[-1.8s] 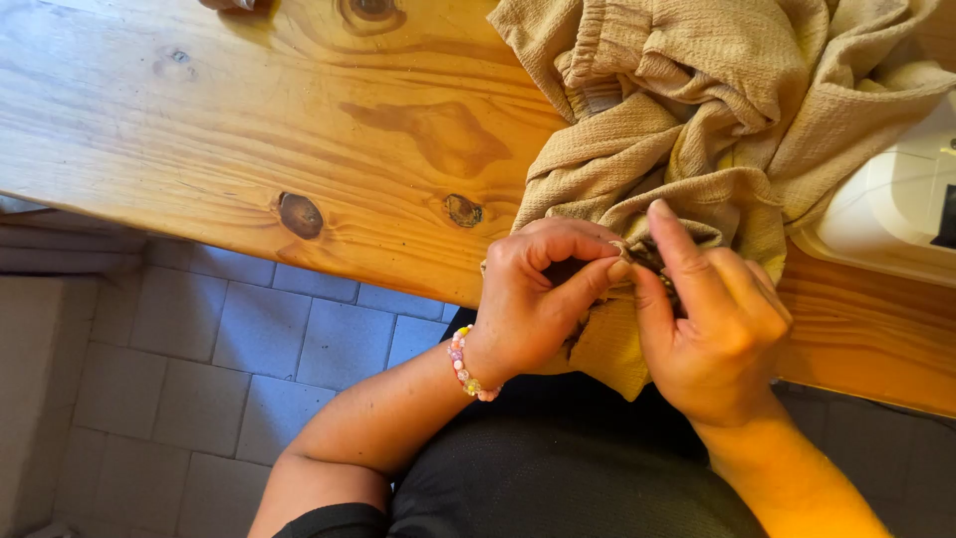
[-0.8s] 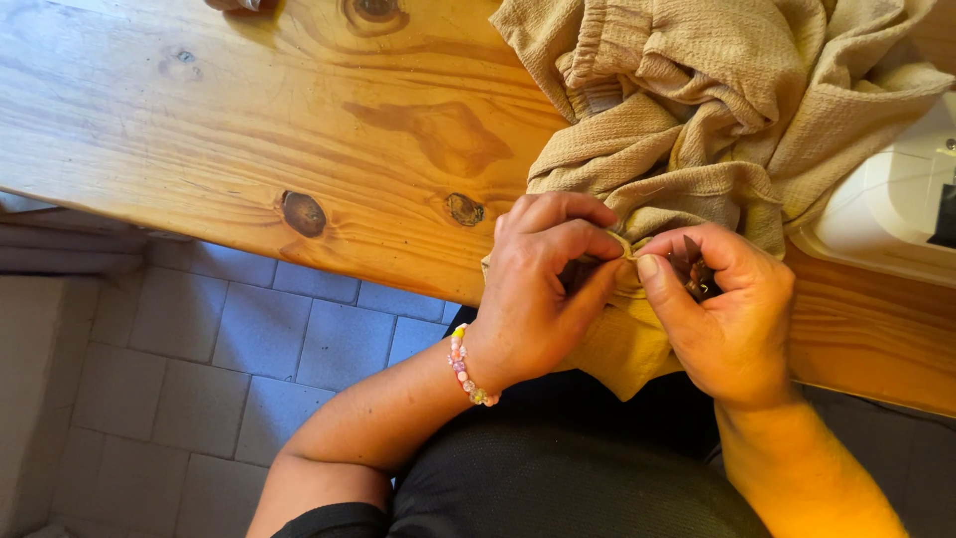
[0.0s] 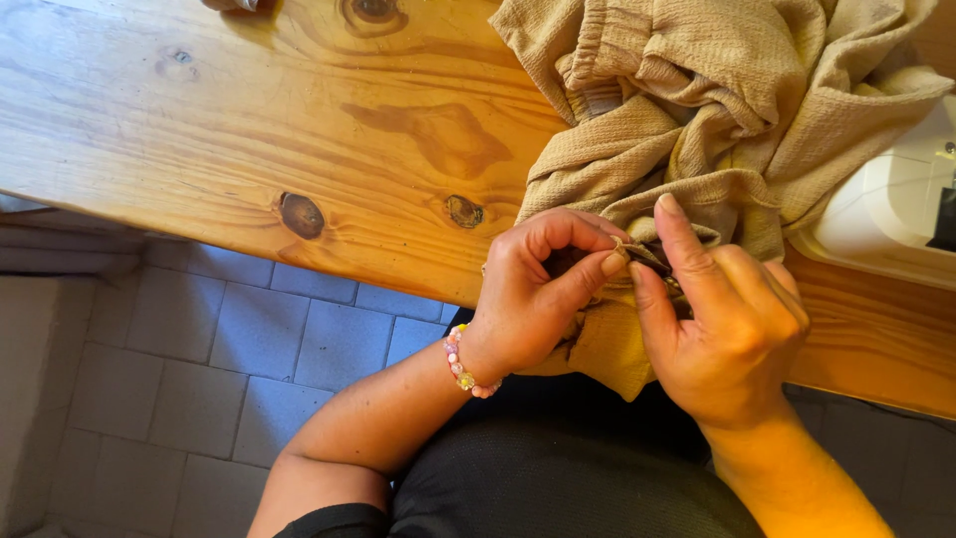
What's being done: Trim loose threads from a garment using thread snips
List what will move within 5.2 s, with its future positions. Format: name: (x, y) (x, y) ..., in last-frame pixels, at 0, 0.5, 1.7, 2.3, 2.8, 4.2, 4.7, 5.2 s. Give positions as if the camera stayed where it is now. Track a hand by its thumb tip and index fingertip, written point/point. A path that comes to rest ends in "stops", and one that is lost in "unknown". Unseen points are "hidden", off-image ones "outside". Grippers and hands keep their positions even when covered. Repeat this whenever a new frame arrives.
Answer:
dark metal thread snips: (662, 269) (659, 268) (642, 259) (682, 272) (698, 280) (664, 269) (655, 266) (690, 270)
left hand: (622, 258)/(617, 256) (622, 259)/(617, 260) (626, 267)/(618, 267) (623, 264)/(621, 264) (638, 271)/(618, 260) (627, 262)/(621, 259) stops
right hand: (639, 265)/(668, 204) (636, 262)/(660, 206) (632, 264)/(652, 210) (633, 256)/(629, 244) (645, 255)/(643, 250) (643, 262)/(663, 210) (643, 264)/(661, 208) (640, 255)/(643, 251)

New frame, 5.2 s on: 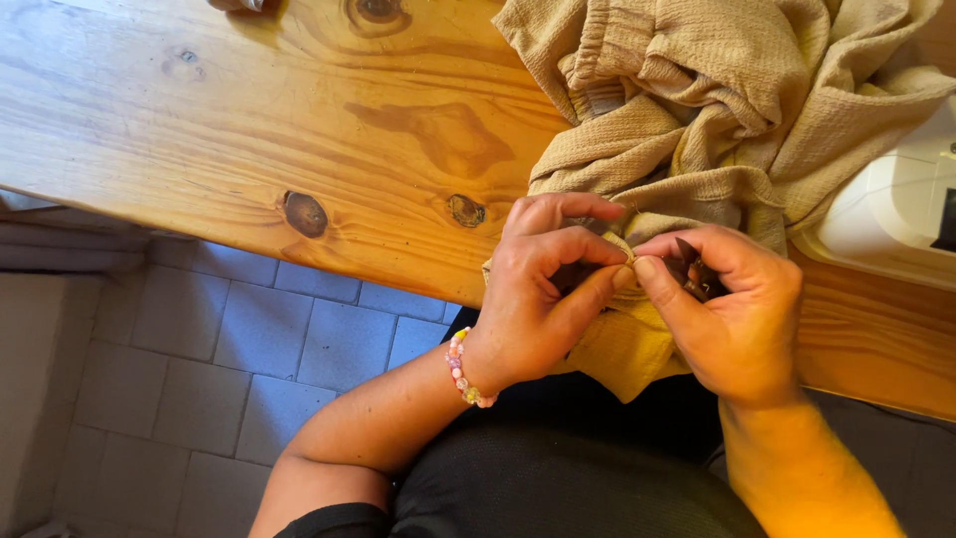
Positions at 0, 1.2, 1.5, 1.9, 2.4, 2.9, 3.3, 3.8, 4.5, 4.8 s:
dark metal thread snips: (692, 271) (667, 271) (665, 268) (662, 269) (658, 269) (657, 270) (655, 269) (635, 258) stops
right hand: (641, 256)/(644, 251) (639, 261)/(669, 208) (634, 262)/(662, 208) (634, 262)/(662, 209) (637, 262)/(663, 212) (634, 261)/(663, 211) (639, 263)/(662, 209) (635, 259)/(641, 218) stops

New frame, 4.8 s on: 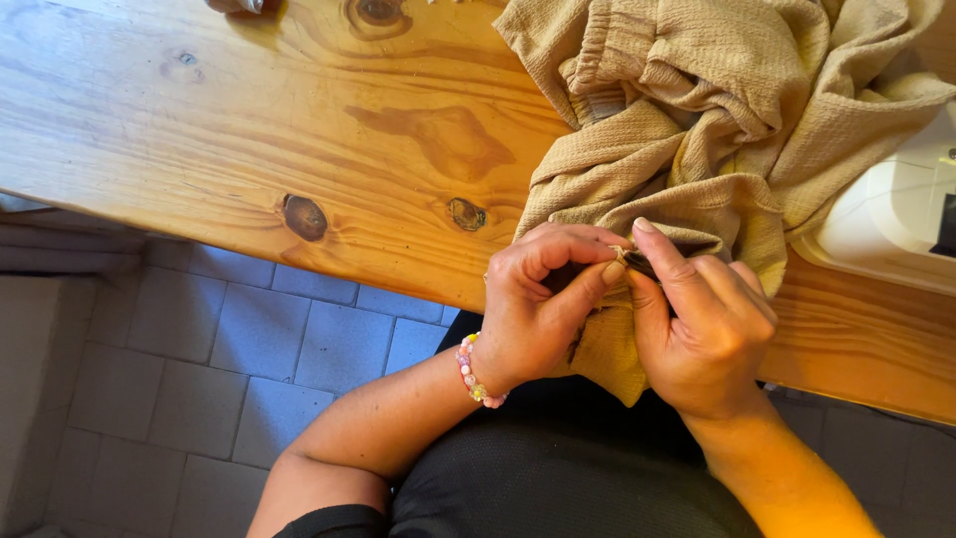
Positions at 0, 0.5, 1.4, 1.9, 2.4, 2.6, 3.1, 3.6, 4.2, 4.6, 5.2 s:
dark metal thread snips: (642, 265) (637, 261) (704, 278) (704, 265) (669, 275) (667, 273) stops
left hand: (620, 268)/(619, 266) (622, 271)/(620, 267) (640, 282)/(622, 266) (637, 273)/(634, 271) (631, 260)/(627, 258) (631, 263)/(627, 261) (631, 264)/(626, 261) (629, 265)/(625, 262) (631, 266)/(626, 263) (629, 268)/(631, 261) (634, 277)/(631, 270)
right hand: (636, 265)/(645, 223) (634, 267)/(646, 215) (650, 256)/(656, 263) (657, 246)/(671, 257) (645, 267)/(684, 202) (642, 265)/(679, 202) (642, 264)/(676, 204) (646, 264)/(675, 209) stops

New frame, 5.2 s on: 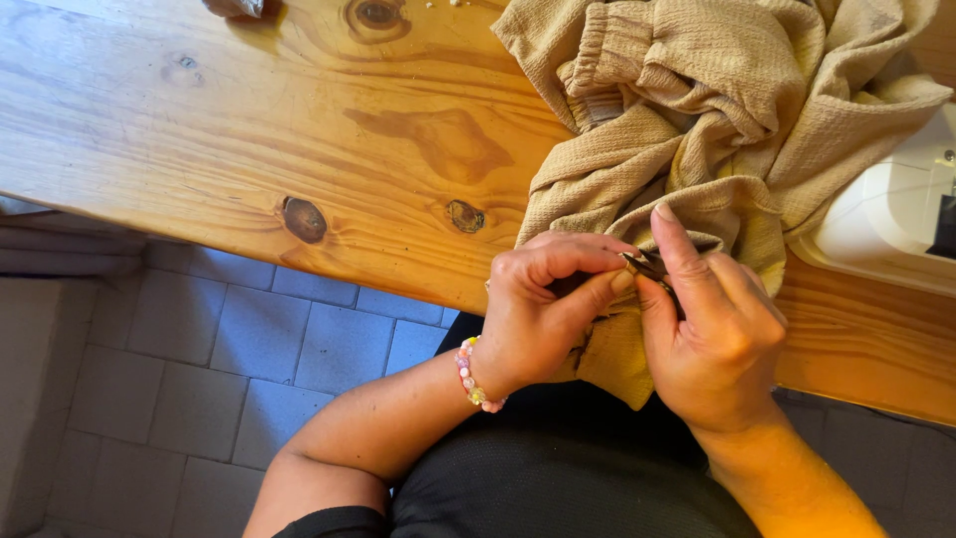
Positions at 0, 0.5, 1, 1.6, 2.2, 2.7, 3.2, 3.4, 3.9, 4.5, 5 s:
dark metal thread snips: (657, 273) (691, 278) (695, 277) (681, 279) (664, 275) (663, 274) (653, 267) (661, 268) (699, 276) (709, 271) (679, 277)
right hand: (644, 268)/(666, 213) (640, 264)/(641, 247) (646, 258)/(647, 259) (656, 274)/(692, 211) (646, 264)/(667, 215) (645, 265)/(666, 217) (645, 266)/(667, 216) (647, 264)/(666, 209) (648, 256)/(647, 258) (654, 251)/(657, 259) (648, 260)/(682, 206)

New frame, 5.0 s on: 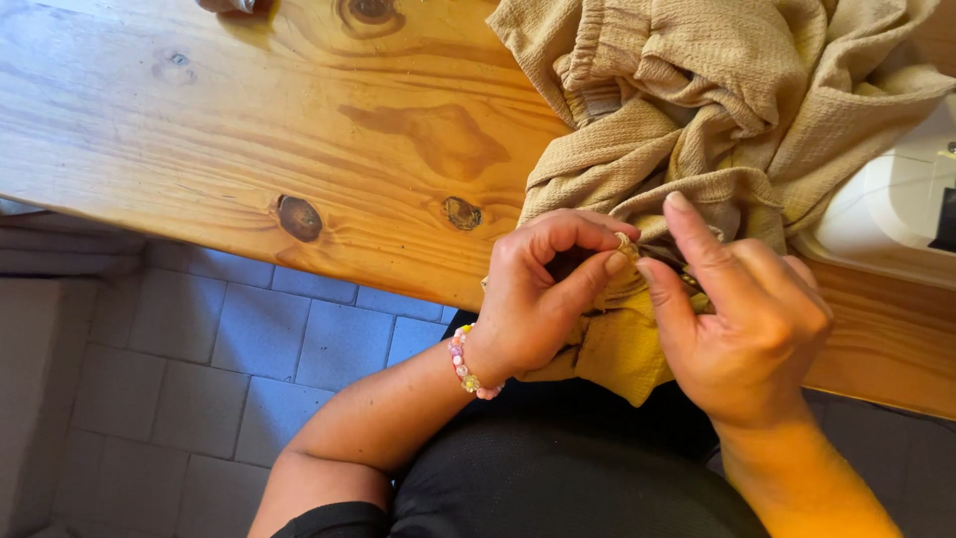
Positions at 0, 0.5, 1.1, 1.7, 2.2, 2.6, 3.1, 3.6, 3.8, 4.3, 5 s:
dark metal thread snips: (677, 272) (665, 268) (663, 269) (664, 269) (663, 268) (663, 267) (661, 266) (651, 260) (652, 260) (713, 258) (690, 285)
left hand: (626, 257)/(622, 257) (624, 259)/(624, 257) (625, 261)/(623, 256) (624, 263)/(623, 257) (624, 261)/(622, 259) (622, 260)/(622, 256) (623, 261)/(622, 259) (623, 262)/(622, 258) (625, 266)/(624, 261) (624, 265)/(622, 262) (639, 287)/(626, 276)
right hand: (646, 256)/(679, 201) (641, 254)/(660, 206) (639, 254)/(656, 206) (638, 255)/(657, 209) (638, 254)/(655, 211) (638, 254)/(655, 211) (641, 258)/(658, 211) (638, 260)/(650, 213) (637, 262)/(654, 209) (676, 255)/(673, 206) (637, 260)/(646, 261)

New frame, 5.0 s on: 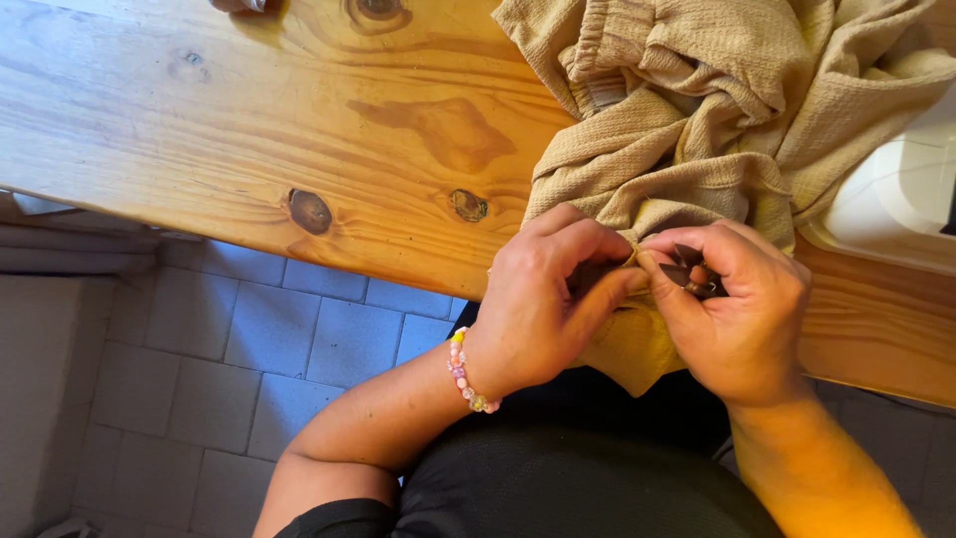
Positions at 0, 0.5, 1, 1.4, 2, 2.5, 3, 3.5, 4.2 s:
beige crinkled garment: (702, 146) (702, 144) (713, 146) (700, 146) (707, 149) (689, 145) stops
dark metal thread snips: (695, 273) (763, 251) (912, 257) (711, 345) (677, 356) (702, 290) (710, 298) (695, 270) (698, 256)
left hand: (643, 274)/(630, 265) (627, 293)/(594, 242) (593, 242)/(611, 220) (633, 227)/(608, 235) (596, 147)/(610, 130) (652, 314)/(614, 269) (619, 277)/(627, 275) (612, 271)/(628, 270) (628, 287)/(623, 290)
right hand: (642, 249)/(650, 250) (707, 234)/(712, 238) (863, 238)/(843, 235) (684, 317)/(673, 310) (674, 320)/(641, 313) (661, 265)/(662, 265) (657, 267)/(655, 266) (638, 256)/(645, 265) (644, 253)/(662, 234)

